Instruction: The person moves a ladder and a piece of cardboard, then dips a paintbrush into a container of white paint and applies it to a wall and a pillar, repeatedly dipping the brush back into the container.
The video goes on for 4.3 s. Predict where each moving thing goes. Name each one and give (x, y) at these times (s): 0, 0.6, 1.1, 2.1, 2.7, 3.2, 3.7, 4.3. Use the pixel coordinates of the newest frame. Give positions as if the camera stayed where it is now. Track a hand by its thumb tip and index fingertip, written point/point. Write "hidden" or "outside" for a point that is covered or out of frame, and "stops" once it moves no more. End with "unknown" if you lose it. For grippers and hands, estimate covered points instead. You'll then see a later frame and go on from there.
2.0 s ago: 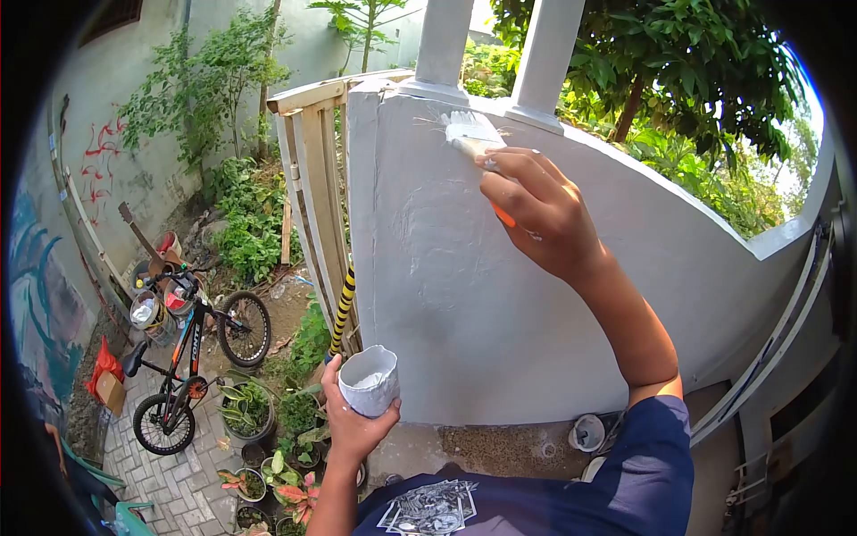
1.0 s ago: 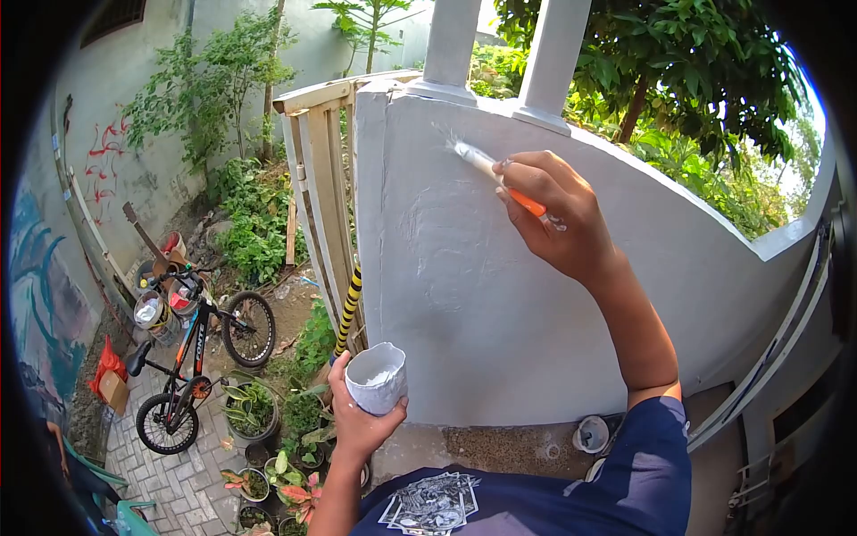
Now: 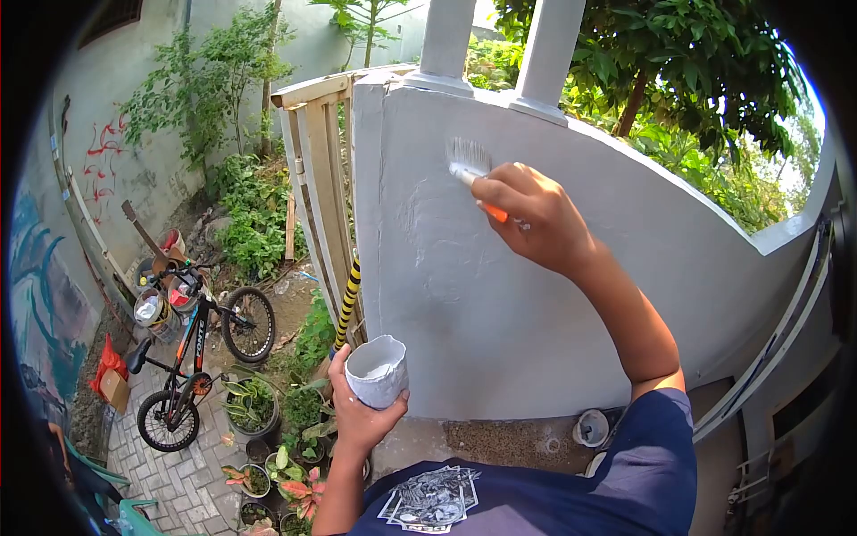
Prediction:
paintbrush with orange-tipped handle: (473, 178) (516, 140) (482, 197) (512, 121) (551, 155) (545, 143) (495, 296) (503, 291)
right hand: (493, 207)/(482, 193) (526, 176)/(519, 161) (494, 216)/(483, 205) (523, 143)/(512, 128) (564, 189)/(555, 177) (556, 167)/(550, 154) (507, 301)/(500, 291) (516, 307)/(509, 301)

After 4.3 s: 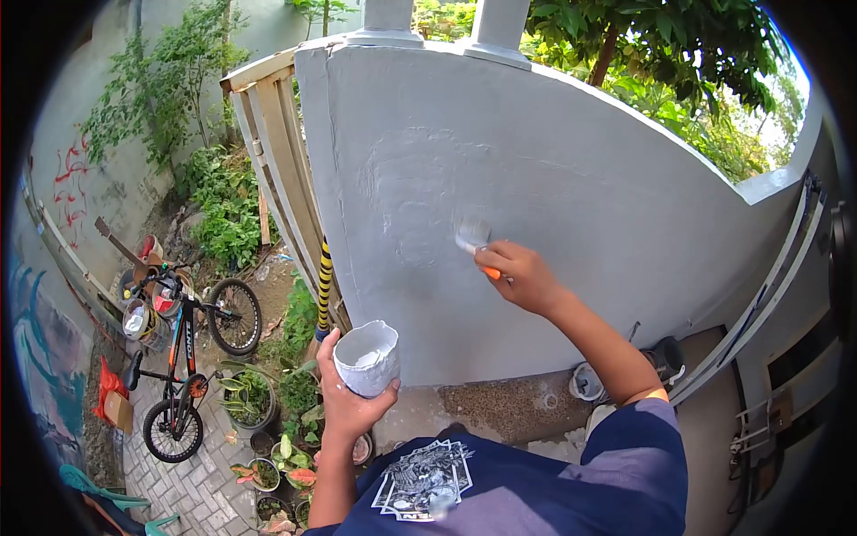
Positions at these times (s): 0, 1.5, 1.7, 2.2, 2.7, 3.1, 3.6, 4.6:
paintbrush with orange-tipped handle: (477, 249) (523, 119) (530, 104) (511, 172) (528, 180) (542, 194) (508, 216) (503, 232)
small white paint container: (367, 359) (369, 361) (366, 361) (362, 362) (371, 350) (396, 345) (374, 358) (374, 349)
left hand: (394, 383)/(337, 330) (400, 386)/(338, 333) (395, 385)/(335, 334) (392, 387)/(332, 335) (399, 377)/(342, 323) (420, 374)/(367, 312) (405, 385)/(344, 328) (402, 379)/(346, 317)
right hand: (493, 265)/(484, 259) (542, 145)/(525, 132) (547, 150)/(531, 132) (532, 184)/(518, 169) (544, 214)/(536, 209) (554, 213)/(546, 203) (515, 243)/(505, 236) (518, 245)/(510, 235)

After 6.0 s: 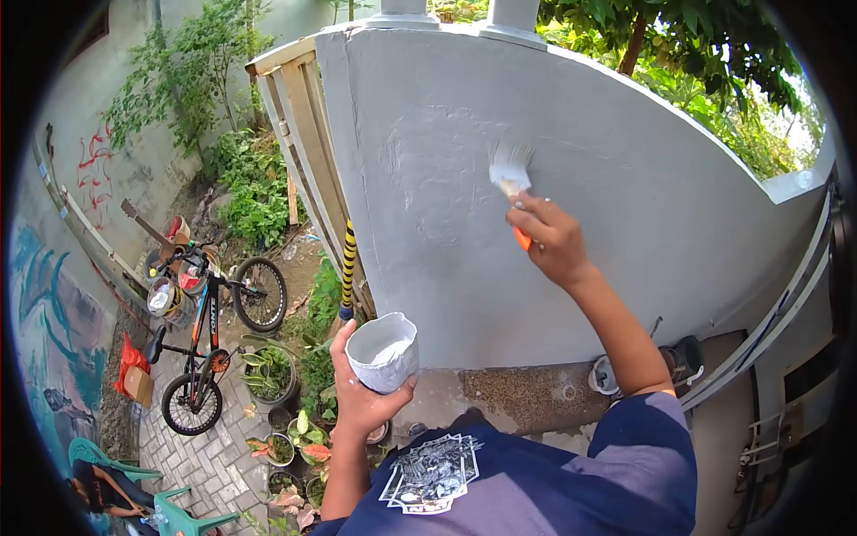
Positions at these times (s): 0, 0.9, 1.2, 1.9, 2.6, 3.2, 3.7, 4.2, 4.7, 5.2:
paintbrush with orange-tipped handle: (513, 190) (562, 405) (695, 391) (714, 461) (707, 449) (721, 417) (617, 342) (586, 292) (588, 144) (560, 149)
small white paint container: (383, 352) (538, 426) (608, 438) (663, 451) (668, 436) (651, 421) (574, 405) (486, 323) (456, 291) (426, 269)
left hand: (414, 381)/(355, 322) (556, 442)/(514, 400) (611, 457)/(595, 411) (653, 471)/(670, 425) (660, 456)/(676, 408) (646, 442)/(647, 395) (587, 424)/(551, 381) (510, 352)/(460, 293) (480, 323)/(433, 258) (454, 300)/(400, 239)
right hand: (523, 223)/(512, 216) (585, 401)/(581, 399) (723, 402)/(720, 387) (714, 475)/(722, 470) (709, 471)/(717, 477) (726, 450)/(738, 442) (638, 366)/(631, 366) (592, 325)/(586, 314) (588, 186)/(606, 159) (555, 185)/(566, 159)

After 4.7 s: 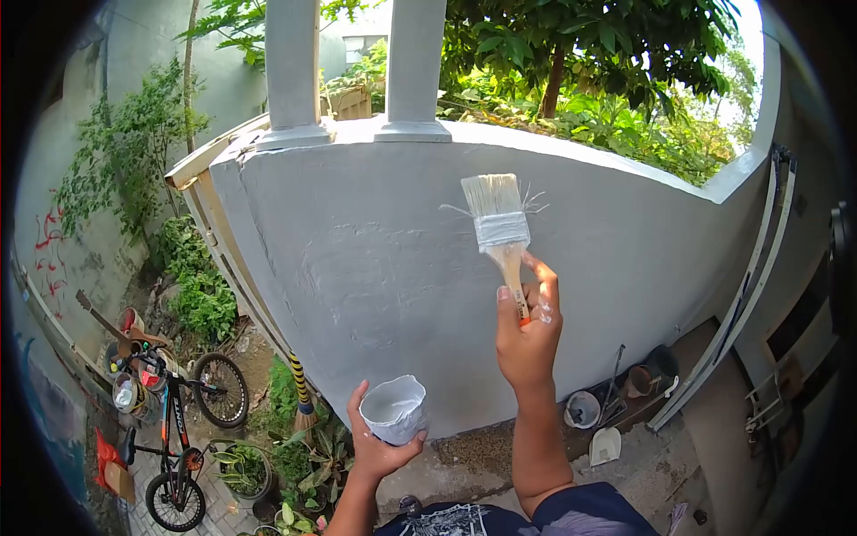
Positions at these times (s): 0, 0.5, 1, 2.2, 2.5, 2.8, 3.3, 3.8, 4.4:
paintbrush with orange-tipped handle: (505, 245) (477, 246) (513, 195) (454, 310) (466, 328) (521, 185) (454, 369) (453, 335) (484, 303)
small white paint container: (394, 410) (361, 394) (358, 389) (346, 408) (338, 416) (341, 416) (339, 424) (337, 426) (331, 425)
left hand: (424, 435)/(366, 382) (393, 420)/(330, 366) (390, 415)/(327, 363) (379, 432)/(314, 382) (373, 440)/(306, 390) (374, 440)/(306, 391) (374, 448)/(301, 399) (373, 450)/(299, 398) (365, 448)/(294, 396)
right hand: (509, 293)/(526, 257) (477, 288)/(486, 257) (521, 249)/(526, 212) (468, 338)/(468, 316) (482, 345)/(478, 329) (535, 235)/(535, 209) (463, 382)/(463, 367) (452, 360)/(458, 340) (479, 339)/(488, 313)

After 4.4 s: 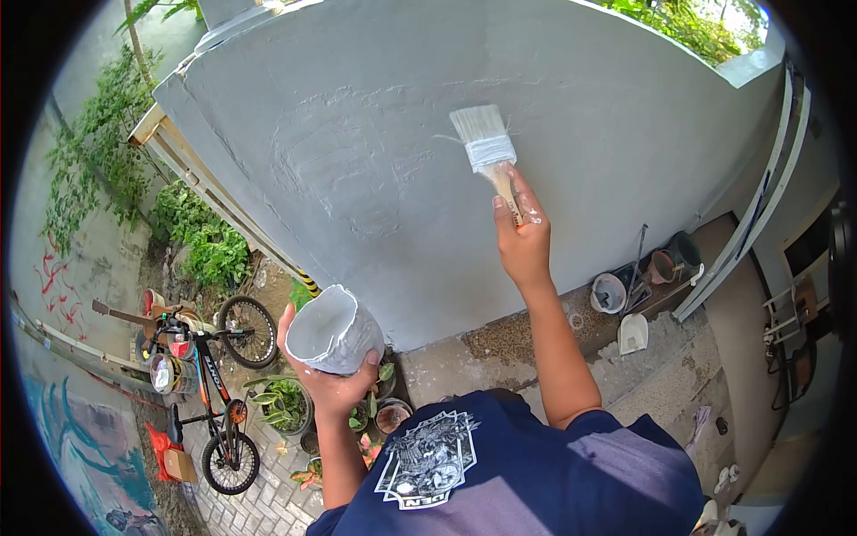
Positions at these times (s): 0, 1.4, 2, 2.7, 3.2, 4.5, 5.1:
paintbrush with orange-tipped handle: (493, 161) (464, 281) (449, 213) (471, 177) (461, 258) (462, 185) (458, 232)
small white paint container: (333, 331) (369, 338) (359, 348) (349, 336) (338, 339) (325, 338) (312, 361)
left hand: (376, 352)/(288, 306) (409, 362)/(319, 311) (401, 372)/(308, 322) (392, 361)/(304, 311) (382, 361)/(293, 313) (370, 362)/(279, 315) (355, 379)/(267, 339)
right hand: (493, 204)/(499, 173) (464, 294)/(472, 296) (459, 229)/(462, 249) (472, 212)/(470, 237) (462, 268)/(463, 288) (466, 217)/(464, 235) (461, 245)/(460, 263)

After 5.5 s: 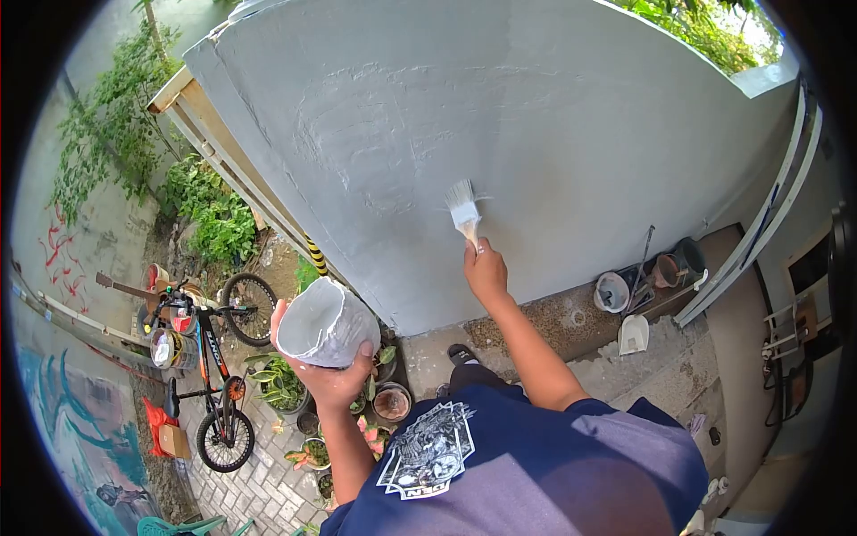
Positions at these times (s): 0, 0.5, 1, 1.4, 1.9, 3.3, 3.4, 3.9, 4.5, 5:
paintbrush with orange-tipped handle: (466, 218) (476, 187) (465, 236) (476, 194) (462, 230) (456, 197) (462, 157) (452, 236) (454, 189) (447, 228)
small white paint container: (328, 324) (326, 322) (335, 311) (338, 308) (341, 304) (340, 308) (337, 308) (351, 300) (338, 315) (335, 313)
right hand: (469, 241)/(474, 248) (492, 206)/(499, 209) (474, 256)/(480, 256) (489, 209)/(499, 213) (467, 250)/(474, 254) (469, 213)/(479, 217) (472, 187)/(479, 198) (454, 250)/(452, 269) (463, 201)/(457, 225) (450, 239)/(449, 261)

